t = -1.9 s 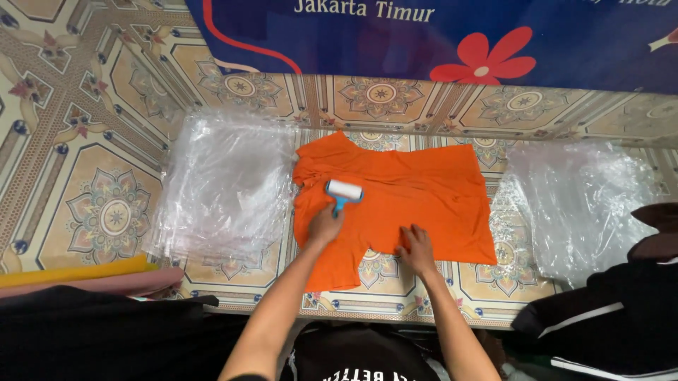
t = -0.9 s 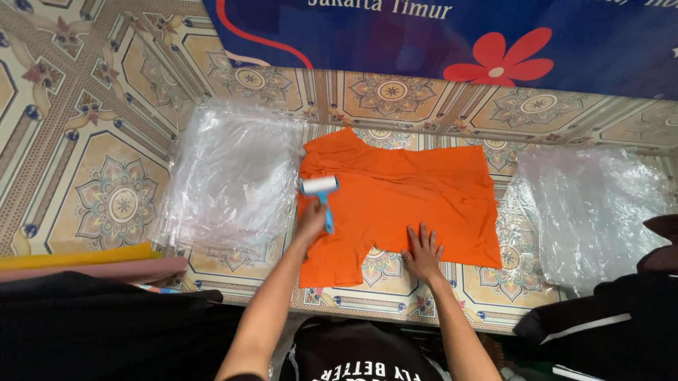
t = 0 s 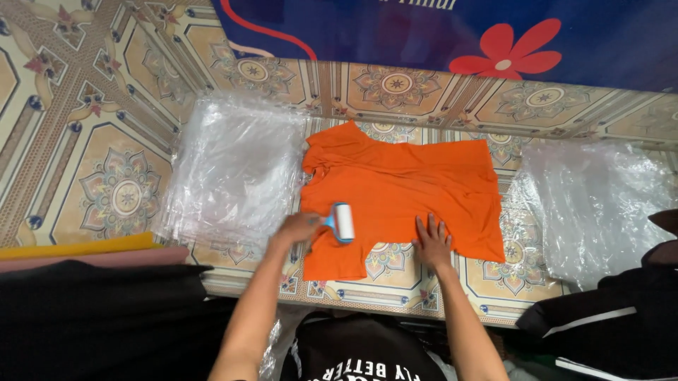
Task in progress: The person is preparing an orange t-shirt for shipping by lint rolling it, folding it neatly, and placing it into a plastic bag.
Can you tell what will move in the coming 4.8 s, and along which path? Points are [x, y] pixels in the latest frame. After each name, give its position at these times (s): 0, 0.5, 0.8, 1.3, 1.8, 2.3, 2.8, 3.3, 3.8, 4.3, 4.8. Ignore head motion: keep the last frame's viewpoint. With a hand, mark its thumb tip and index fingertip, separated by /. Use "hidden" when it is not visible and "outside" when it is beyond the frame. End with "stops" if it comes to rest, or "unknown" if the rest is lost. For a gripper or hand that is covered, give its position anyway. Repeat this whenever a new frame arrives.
orange t-shirt: [400, 197] [400, 197] [400, 197] [400, 197] [400, 197] [398, 191] [396, 204] [416, 191] [396, 189] [395, 191] [404, 187]
blue and white lint roller: [339, 222] [358, 219] [383, 217] [343, 240] [415, 226] [447, 231] [457, 256] [536, 145] [452, 221] [483, 220] [532, 197]
left hand: [322, 220]/[322, 221] [344, 223]/[342, 224] [353, 231]/[355, 229] [316, 215]/[336, 197] [331, 207]/[333, 192] [353, 221]/[351, 217] [333, 257]/[334, 244] [345, 132]/[342, 115] [333, 218]/[324, 196] [323, 202]/[316, 196] [328, 191]/[325, 183]
right hand: [413, 238]/[417, 217] [392, 233]/[396, 234] [372, 235]/[382, 227] [361, 250]/[353, 234] [430, 238]/[430, 228] [457, 250]/[461, 240] [468, 281]/[472, 278] [520, 171]/[534, 176] [442, 242]/[456, 234] [474, 241]/[486, 230] [495, 216]/[504, 217]

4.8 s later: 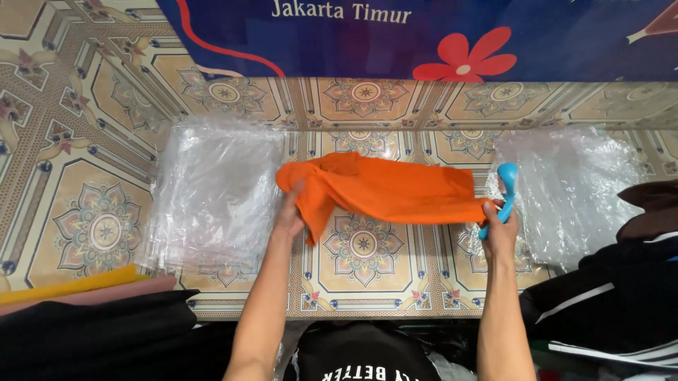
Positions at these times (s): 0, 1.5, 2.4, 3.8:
orange t-shirt: [383, 192] [388, 209] [429, 133] [371, 203]
blue and white lint roller: [506, 188] [511, 205] [595, 94] [453, 208]
left hand: [309, 203]/[307, 196] [327, 238]/[326, 234] [284, 137]/[295, 125] [360, 256]/[363, 231]
right hand: [474, 211]/[483, 210] [487, 227]/[502, 227] [544, 147]/[554, 153] [458, 232]/[462, 216]

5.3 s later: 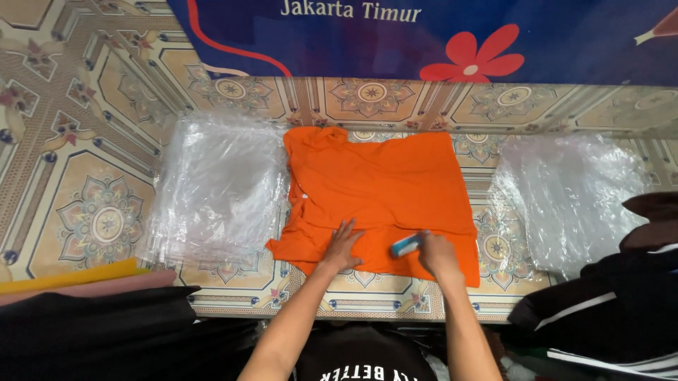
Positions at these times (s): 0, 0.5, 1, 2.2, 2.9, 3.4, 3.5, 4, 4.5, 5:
orange t-shirt: [376, 203] [376, 203] [376, 203] [376, 203] [377, 202] [381, 200] [381, 200] [381, 200] [381, 192] [380, 186]
blue and white lint roller: [408, 244] [403, 228] [370, 207] [364, 201] [347, 207] [315, 212] [344, 214] [400, 216] [397, 202] [407, 218]
left hand: [362, 259]/[362, 229] [352, 254]/[352, 229] [328, 243]/[325, 224] [319, 240]/[310, 227] [277, 228]/[275, 226] [289, 233]/[285, 225] [292, 234]/[288, 227] [330, 227]/[335, 207] [336, 211]/[334, 180] [344, 238]/[333, 239]
right hand: [426, 243]/[423, 230] [418, 236]/[414, 225] [395, 226]/[389, 209] [386, 214]/[378, 198] [370, 213]/[360, 196] [352, 218]/[332, 204] [381, 216]/[363, 206] [433, 228]/[425, 216] [421, 212]/[419, 202] [438, 227]/[427, 214]

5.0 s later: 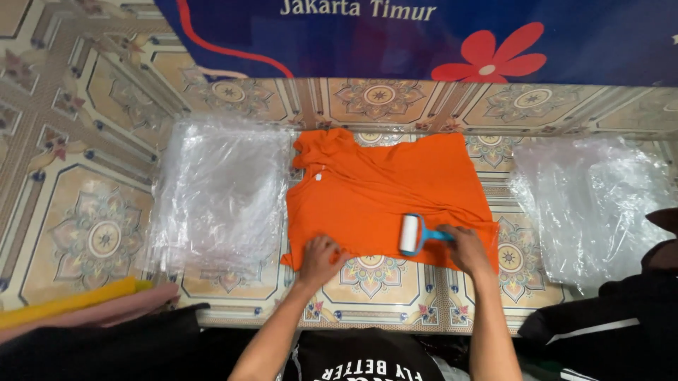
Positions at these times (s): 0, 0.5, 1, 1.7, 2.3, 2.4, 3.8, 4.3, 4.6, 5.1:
blue and white lint roller: [415, 234] [387, 233] [368, 240] [290, 217] [305, 220] [292, 228] [388, 232] [404, 212] [386, 218] [321, 225]
left hand: [349, 254]/[338, 255] [354, 278]/[351, 275] [316, 263]/[312, 256] [300, 226]/[305, 226] [294, 232]/[295, 236] [282, 238]/[284, 247] [307, 243]/[296, 230] [317, 218]/[311, 197] [320, 247]/[320, 239] [298, 256]/[300, 241]
right hand: [448, 245]/[437, 230] [410, 233]/[404, 223] [389, 248]/[381, 235] [382, 262]/[379, 241] [409, 259]/[414, 241] [408, 261]/[412, 243] [381, 262]/[396, 243] [405, 235]/[413, 222] [403, 231]/[406, 217] [338, 236]/[331, 224]

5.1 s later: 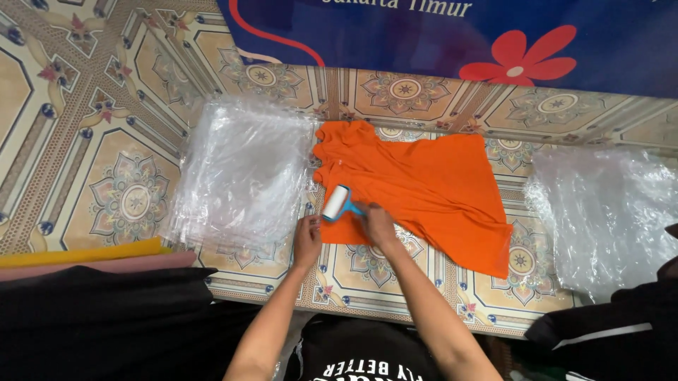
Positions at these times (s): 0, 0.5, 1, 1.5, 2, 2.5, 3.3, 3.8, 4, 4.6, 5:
orange t-shirt: [411, 190] [418, 193] [411, 187] [412, 189] [402, 209] [405, 212] [405, 212] [405, 212] [405, 212] [400, 217] [404, 224]
blue and white lint roller: [341, 204] [367, 211] [453, 208] [452, 213] [459, 238] [482, 239] [449, 215] [415, 199] [409, 182] [389, 198] [326, 174]
left hand: [316, 231]/[319, 218] [343, 202]/[350, 187] [356, 217]/[370, 206] [355, 224]/[368, 214] [343, 237]/[347, 231] [374, 247]/[367, 220] [388, 246]/[387, 221] [389, 245]/[387, 219] [377, 236]/[379, 219] [314, 225]/[308, 219] [325, 220]/[327, 204]
right hand: [357, 216]/[351, 204] [384, 233]/[379, 214] [464, 229]/[469, 222] [461, 236]/[473, 229] [467, 266]/[476, 264] [482, 263]/[493, 263] [461, 226]/[463, 219] [421, 210]/[423, 198] [419, 201]/[419, 185] [405, 200]/[393, 188] [357, 191]/[335, 175]

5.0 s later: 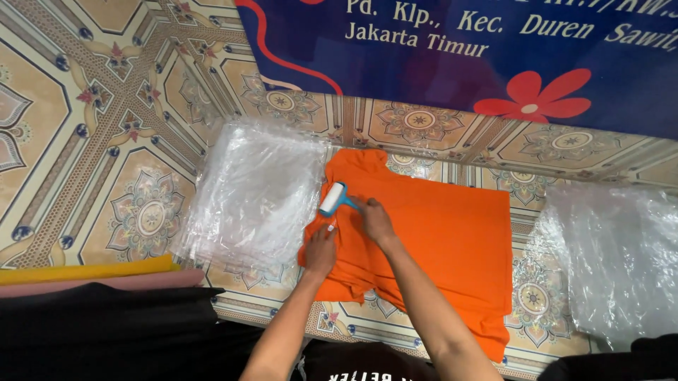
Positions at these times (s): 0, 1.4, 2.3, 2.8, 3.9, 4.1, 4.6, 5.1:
blue and white lint roller: [337, 199] [485, 276] [475, 236] [442, 238] [392, 209] [388, 209] [342, 199] [395, 226]
left hand: [333, 244]/[336, 228] [375, 290]/[370, 245] [383, 274]/[384, 237] [383, 273]/[383, 237] [380, 269]/[378, 236] [385, 246]/[378, 235] [353, 215]/[356, 217] [392, 246]/[396, 242]
right hand: [366, 217]/[346, 201] [499, 315]/[507, 292] [481, 253]/[485, 245] [445, 249]/[450, 241] [405, 228]/[402, 214] [400, 233]/[397, 215] [409, 255]/[414, 242] [382, 245]/[390, 239]

